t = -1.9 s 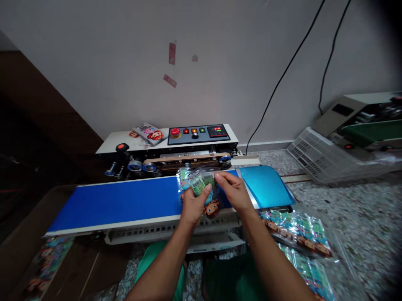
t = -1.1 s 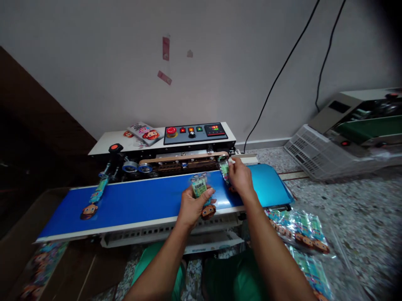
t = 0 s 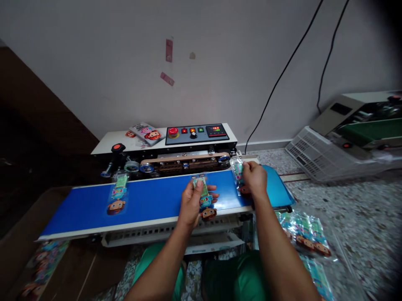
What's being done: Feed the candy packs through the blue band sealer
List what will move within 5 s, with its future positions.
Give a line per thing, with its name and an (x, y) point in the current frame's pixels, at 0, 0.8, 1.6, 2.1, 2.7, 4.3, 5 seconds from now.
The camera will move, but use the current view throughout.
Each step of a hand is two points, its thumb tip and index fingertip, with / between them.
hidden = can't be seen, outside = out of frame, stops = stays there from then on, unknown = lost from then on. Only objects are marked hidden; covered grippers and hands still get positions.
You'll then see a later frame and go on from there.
cartoon candy pack: (239, 175) (164, 190) (164, 190) hidden hidden hidden hidden
cartoon candy pack: hidden (232, 179) (204, 185) (204, 185) (204, 185) hidden hidden
left hand: (202, 182)/(206, 180) (189, 180)/(197, 171) (204, 191)/(211, 184) (312, 294)/(305, 273) (308, 288)/(301, 273) (317, 292)/(310, 279) (315, 292)/(308, 279)
right hand: (245, 163)/(243, 167) (238, 170)/(234, 171) (283, 176)/(276, 176) (308, 258)/(306, 263) (282, 259)/(286, 262) unknown

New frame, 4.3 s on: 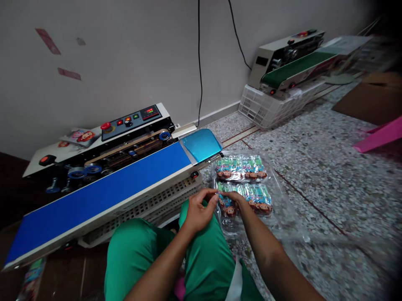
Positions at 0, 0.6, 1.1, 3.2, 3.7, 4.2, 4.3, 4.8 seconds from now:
bunch of cartoon candy packs: hidden (234, 205) (233, 183) (128, 156) (137, 156) (138, 155) (133, 157) (125, 161)
cartoon candy pack: hidden hidden hidden hidden hidden (153, 139) (152, 137) (180, 142)
left hand: (218, 197)/(219, 193) (218, 198)/(219, 194) (239, 202)/(230, 179) (129, 162)/(129, 156) (136, 161)/(135, 155) (136, 160)/(136, 156) (136, 161)/(136, 157) (130, 165)/(133, 167)

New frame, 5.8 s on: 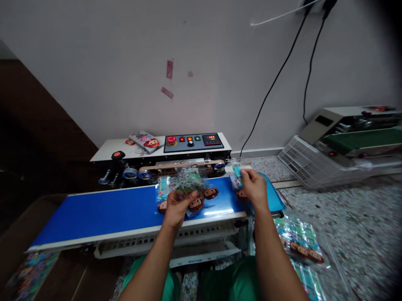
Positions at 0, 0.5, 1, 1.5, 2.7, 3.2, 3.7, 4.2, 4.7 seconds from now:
bunch of cartoon candy packs: (190, 187) (193, 188) (196, 187) (192, 188) (198, 192) stops
cartoon candy pack: (238, 179) (222, 185) (174, 188) (174, 188) hidden hidden hidden hidden hidden
cartoon candy pack: hidden hidden hidden (215, 179) hidden (140, 198) (140, 198) hidden hidden
cartoon candy pack: hidden hidden hidden hidden (208, 179) (236, 180) (212, 196) stops
cartoon candy pack: hidden hidden hidden hidden hidden hidden hidden (240, 181) (220, 186)
left hand: (196, 193)/(194, 189) (198, 193)/(195, 187) (200, 193)/(196, 183) (201, 191)/(195, 184) (206, 195)/(201, 186) stops
right hand: (242, 170)/(239, 171) (227, 170)/(227, 168) (215, 179)/(211, 176) (220, 176)/(219, 177) (217, 174)/(213, 172) (244, 174)/(242, 176) (212, 179)/(207, 177) (248, 168)/(244, 169) (226, 170)/(226, 171)

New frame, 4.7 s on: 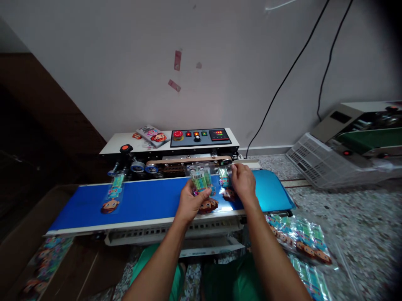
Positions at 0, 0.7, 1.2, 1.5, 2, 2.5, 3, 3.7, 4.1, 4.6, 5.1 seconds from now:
cartoon candy pack: (226, 182) (156, 190) (156, 190) (156, 190) hidden hidden hidden hidden hidden hidden hidden
cartoon candy pack: hidden (249, 178) (224, 185) (196, 187) (139, 191) (139, 191) hidden hidden hidden hidden hidden
cartoon candy pack: hidden hidden hidden (218, 176) (246, 179) (222, 184) (172, 188) (172, 188) hidden hidden hidden
cartoon candy pack: hidden hidden hidden hidden hidden (201, 190) (238, 174) (220, 187) stops
left hand: (211, 190)/(205, 182) (208, 187)/(204, 181) (208, 186)/(205, 181) (207, 185)/(205, 178) (203, 183)/(201, 175) (203, 182)/(206, 177) (191, 182)/(198, 170) (200, 188)/(210, 180) (285, 256)/(286, 244) (300, 275)/(294, 262) (302, 274)/(296, 265)
right hand: (233, 166)/(232, 167) (252, 169)/(250, 168) (224, 171)/(222, 166) (225, 177)/(221, 176) (251, 172)/(247, 174) (225, 173)/(222, 169) (247, 173)/(241, 172) (261, 174)/(256, 174) unknown

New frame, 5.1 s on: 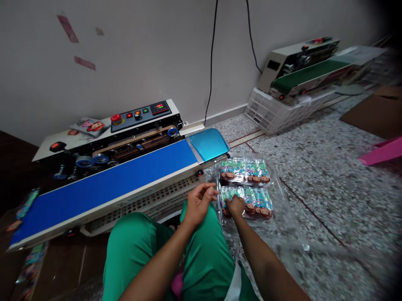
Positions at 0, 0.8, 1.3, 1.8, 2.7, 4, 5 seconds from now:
bunch of cartoon candy packs: hidden hidden (225, 203) (226, 203) (167, 167) (196, 131) (140, 146)
left hand: (212, 188)/(216, 186) (214, 189)/(217, 186) (215, 189)/(217, 185) (216, 189)/(219, 186) (176, 189)/(171, 163) (194, 147)/(193, 124) (149, 150)/(150, 149)
right hand: (227, 198)/(234, 198) (225, 197)/(228, 196) (222, 195)/(224, 195) (219, 197)/(221, 197) unknown

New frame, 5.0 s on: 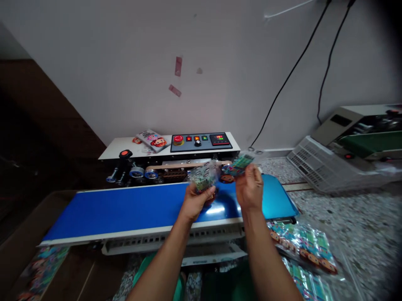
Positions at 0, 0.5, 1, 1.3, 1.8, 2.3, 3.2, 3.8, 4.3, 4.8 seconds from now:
bunch of cartoon candy packs: (203, 178) (206, 179) (208, 182) (207, 183) (211, 185) (213, 184) (208, 184) (205, 183) (208, 185) (201, 181)
cartoon candy pack: (237, 166) (243, 178) (204, 187) (172, 194) (172, 194) hidden hidden hidden hidden hidden
cartoon candy pack: hidden hidden hidden (229, 175) (248, 182) (212, 187) (120, 200) hidden hidden hidden
cartoon candy pack: hidden hidden hidden hidden hidden hidden (244, 181) (191, 179) stops
cartoon candy pack: hidden hidden hidden hidden hidden hidden hidden (224, 179) (243, 182) hidden
right hand: (249, 168)/(237, 163) (250, 174)/(248, 176) (222, 181)/(216, 174) (238, 175)/(233, 167) (254, 176)/(251, 177) (226, 179)/(221, 175) (248, 173)/(247, 177) (233, 175)/(228, 174) (249, 174)/(247, 177) (226, 178)/(221, 177)

